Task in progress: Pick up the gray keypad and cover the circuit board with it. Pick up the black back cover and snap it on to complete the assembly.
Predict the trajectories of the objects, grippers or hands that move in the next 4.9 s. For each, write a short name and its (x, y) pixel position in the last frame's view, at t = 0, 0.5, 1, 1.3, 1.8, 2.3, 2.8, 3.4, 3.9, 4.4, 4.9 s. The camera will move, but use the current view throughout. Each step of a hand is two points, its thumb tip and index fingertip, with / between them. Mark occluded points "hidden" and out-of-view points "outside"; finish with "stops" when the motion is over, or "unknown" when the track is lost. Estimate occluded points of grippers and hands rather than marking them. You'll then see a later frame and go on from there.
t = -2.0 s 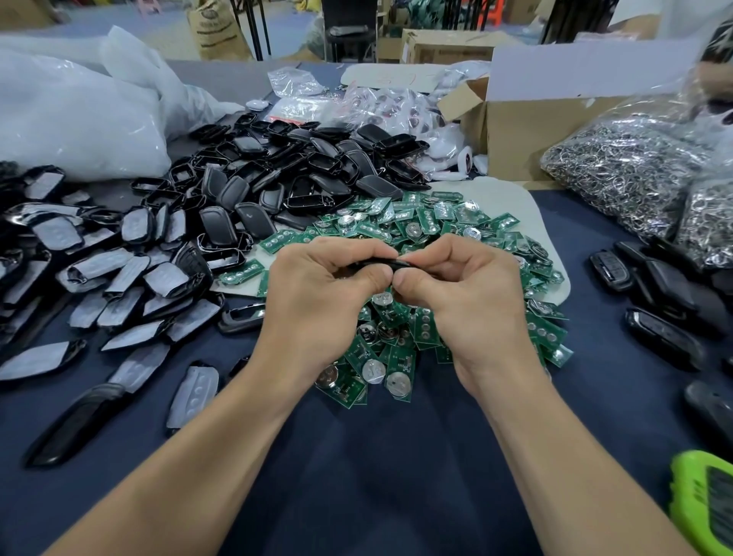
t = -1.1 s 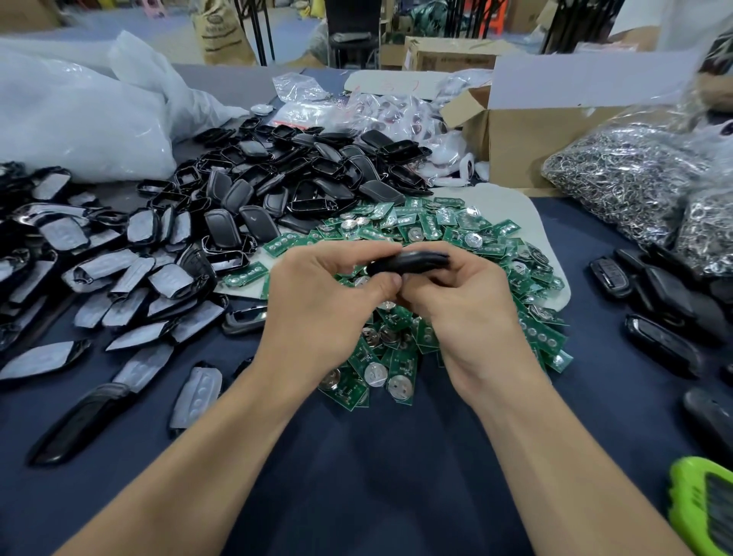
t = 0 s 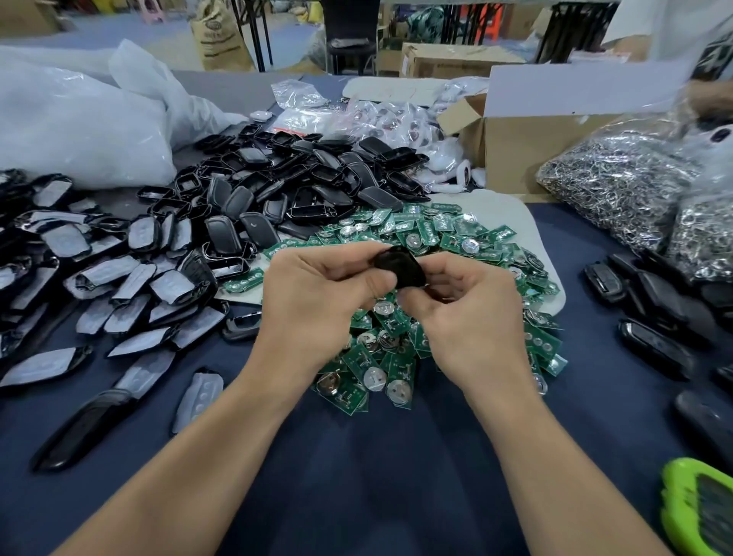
black key fob: (400, 267) (399, 275) (386, 278) (391, 279) (676, 181) hidden hidden hidden hidden hidden hidden
black key fob housing: (310, 211) (310, 211) (310, 211) (310, 211) (310, 211) (310, 211) (324, 203) (338, 195) (381, 255) (392, 267) (388, 275)
green circuit board: hidden hidden hidden hidden hidden hidden hidden (440, 281) (426, 258) (410, 259) (424, 258)
left hand: (390, 277)/(396, 245) (392, 286)/(392, 236) (394, 291)/(395, 261) (392, 284)/(400, 256) (377, 275)/(376, 220) (343, 274)/(354, 255) (308, 219)/(325, 199) (317, 205)/(330, 196) (375, 273)/(387, 267) (409, 266)/(411, 241) (387, 263)/(392, 257)
right hand: (394, 292)/(394, 268) (410, 286)/(407, 266) (391, 289)/(396, 263) (396, 289)/(400, 269) (593, 199)/(529, 212) (379, 294)/(383, 265) (408, 292)/(394, 245) (413, 288)/(428, 274) (426, 275)/(439, 254) (407, 261)/(415, 250) (428, 249)/(439, 238)

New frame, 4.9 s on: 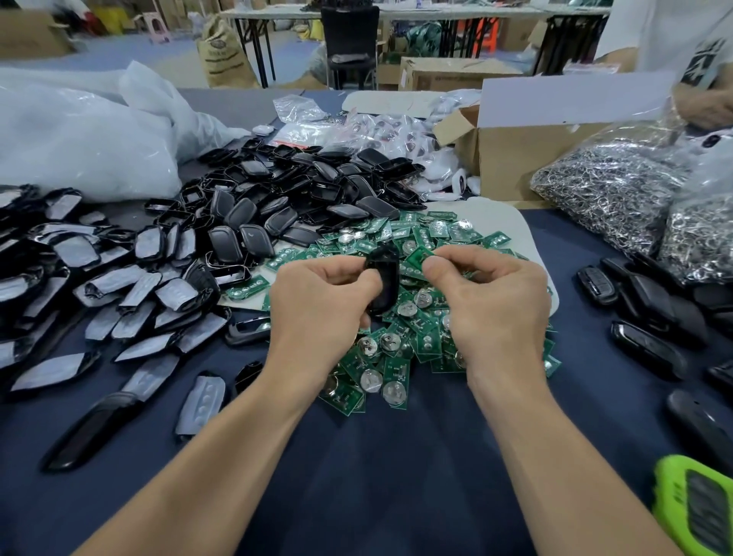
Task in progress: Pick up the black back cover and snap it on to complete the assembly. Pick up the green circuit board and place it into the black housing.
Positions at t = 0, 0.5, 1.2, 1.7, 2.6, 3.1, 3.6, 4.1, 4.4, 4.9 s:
black key fob housing: (381, 279) (383, 267) (385, 273) (383, 283) (384, 280) (385, 280) (380, 273) (326, 248) (202, 217) (148, 217)
green circuit board: (417, 263) (400, 260) (389, 266) (392, 269) (393, 277) (391, 277) (382, 276) (336, 248) (198, 208) (147, 212)
left hand: (382, 268)/(386, 262) (386, 269)/(364, 239) (392, 271)/(375, 252) (386, 269)/(392, 268) (383, 268)/(372, 255) (387, 272)/(379, 258) (383, 283)/(392, 278) (344, 254)/(343, 233) (212, 223)/(201, 216) (161, 222)/(144, 220)
right hand: (421, 255)/(430, 244) (410, 270)/(413, 264) (402, 276)/(401, 269) (396, 287)/(392, 284) (400, 274)/(402, 284) (401, 272)/(412, 296) (394, 286)/(395, 277) (380, 292)/(369, 281) (268, 328)/(250, 310) (227, 286)/(219, 285)

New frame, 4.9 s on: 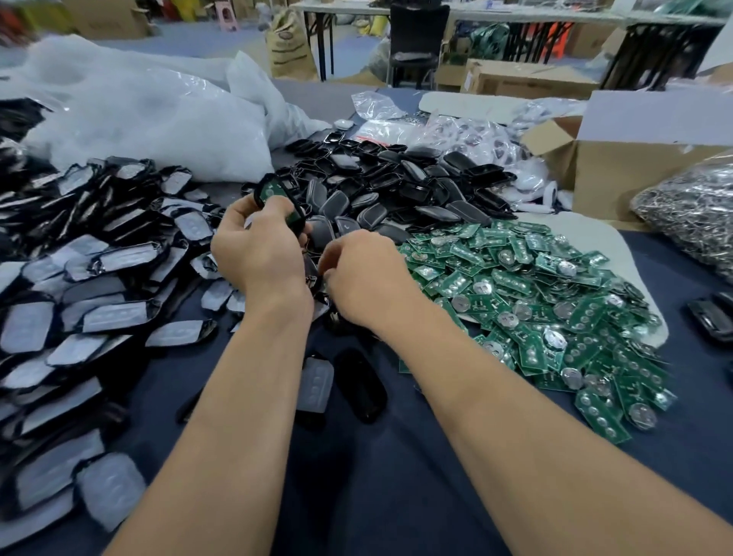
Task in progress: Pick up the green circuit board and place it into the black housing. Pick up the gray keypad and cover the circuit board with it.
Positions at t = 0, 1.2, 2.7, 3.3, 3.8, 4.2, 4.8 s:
black key fob housing: (279, 202) (290, 203) (465, 289) (465, 282) (452, 270) (453, 295) (461, 297)
green circuit board: (277, 197) (288, 195) (466, 294) (465, 282) (452, 268) (453, 293) (461, 295)
black cover with gray keypad: hidden hidden (541, 292) (519, 297) (509, 311) (514, 299) (519, 285)
left hand: (286, 208)/(275, 204) (296, 205)/(288, 199) (475, 293)/(466, 273) (504, 292)/(501, 285) (484, 289)/(492, 285) (494, 255)/(496, 259) (496, 297)/(506, 302)
right hand: (331, 274)/(322, 272) (345, 300)/(362, 305) (507, 317)/(519, 281) (511, 297)/(499, 284) (529, 306)/(485, 298) (529, 301)/(490, 284) (502, 302)/(516, 252)

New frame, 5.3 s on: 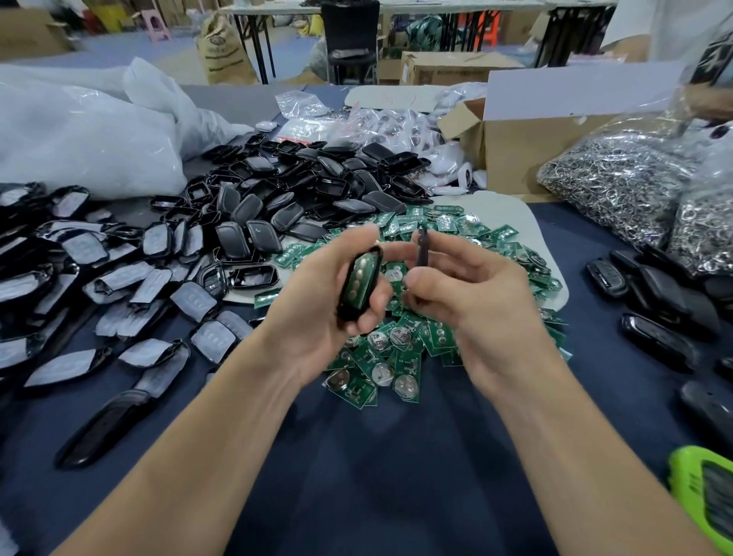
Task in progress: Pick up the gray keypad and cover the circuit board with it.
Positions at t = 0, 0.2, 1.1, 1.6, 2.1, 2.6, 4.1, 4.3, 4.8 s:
black key fob housing: (360, 283) (360, 272) (378, 259) (381, 262) (391, 271) (398, 268) (412, 277) (414, 271) (409, 266)
green circuit board: (361, 281) (360, 270) (378, 258) (381, 260) (393, 267) (400, 264) hidden hidden hidden
black cover with gray keypad: (423, 254) (421, 264) (409, 266) (411, 266) (412, 260) (412, 260) (414, 277) (415, 271) (412, 267)
left hand: (379, 232)/(421, 255) (353, 253)/(400, 249) (377, 277)/(381, 247) (380, 277)/(381, 252) (389, 287)/(393, 257) (394, 292)/(399, 259) (387, 262)/(402, 264) (388, 261)/(397, 254) (389, 253)/(394, 232)
right hand: (403, 280)/(407, 241) (421, 273)/(399, 249) (400, 284)/(403, 249) (407, 282)/(406, 251) (395, 292)/(405, 254) (394, 290)/(404, 258) (408, 297)/(396, 245) (414, 295)/(401, 243) (405, 290)/(403, 237)

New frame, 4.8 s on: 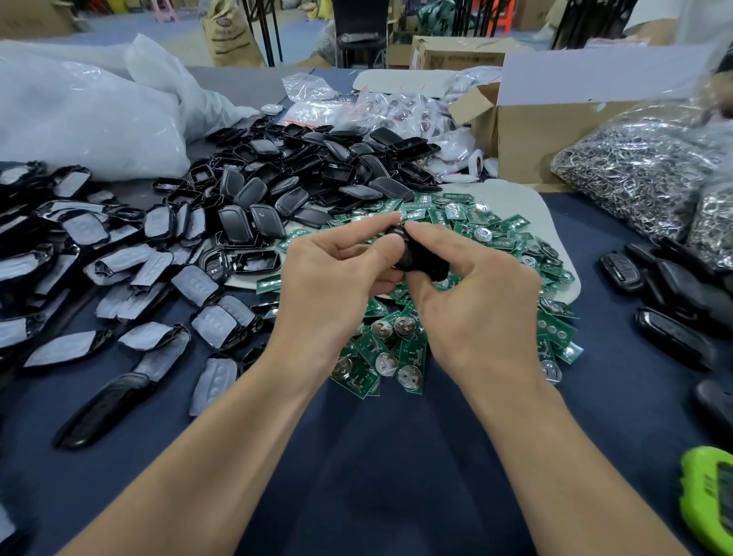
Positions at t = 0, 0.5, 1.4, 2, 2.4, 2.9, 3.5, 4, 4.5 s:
black key fob housing: (417, 254) (412, 257) (407, 269) (412, 271) (414, 274) (411, 257) (428, 253) (428, 252) (429, 259)
black cover with gray keypad: (419, 256) (414, 257) (408, 269) (413, 271) (414, 274) (411, 257) (428, 253) (428, 252) (429, 259)
left hand: (396, 240)/(403, 218) (390, 239)/(401, 222) (395, 264)/(396, 241) (386, 252)/(396, 248) (397, 251)/(403, 237) (399, 255)/(412, 244) (410, 264)/(414, 230) (410, 257)/(410, 228) (402, 271)/(405, 240)
right hand: (411, 280)/(411, 224) (402, 276)/(402, 213) (389, 287)/(392, 224) (401, 287)/(393, 237) (408, 260)/(407, 253) (406, 262)/(408, 246) (412, 264)/(418, 225) (404, 266)/(413, 233) (394, 266)/(413, 244)

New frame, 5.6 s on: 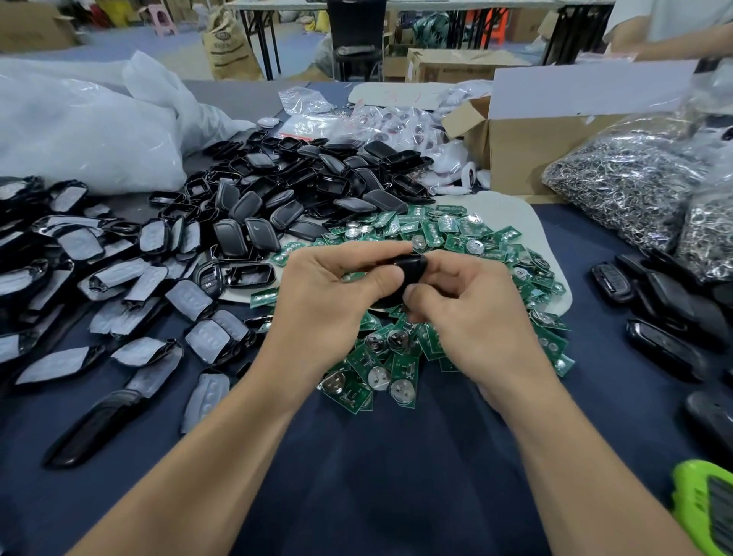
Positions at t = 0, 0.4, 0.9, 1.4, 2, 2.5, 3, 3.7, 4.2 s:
black key fob housing: (401, 276) (393, 272) (391, 280) (392, 274) (399, 270) (403, 273) (407, 267) (436, 285) (649, 191)
black cover with gray keypad: (401, 276) (393, 272) (391, 280) (392, 274) (399, 270) (403, 273) (407, 267) (436, 285) (649, 191)
left hand: (397, 273)/(407, 242) (399, 274)/(415, 246) (402, 280)/(417, 257) (407, 278)/(421, 254) (401, 284)/(405, 250) (407, 288)/(411, 253) (409, 286)/(415, 233) (429, 306)/(437, 259) (359, 253)/(368, 248)
right hand: (405, 288)/(390, 278) (405, 283)/(398, 259) (403, 288)/(403, 269) (409, 286)/(410, 259) (409, 288)/(412, 261) (407, 295)/(424, 270) (403, 301)/(387, 278) (410, 307)/(416, 282) (407, 302)/(412, 261)

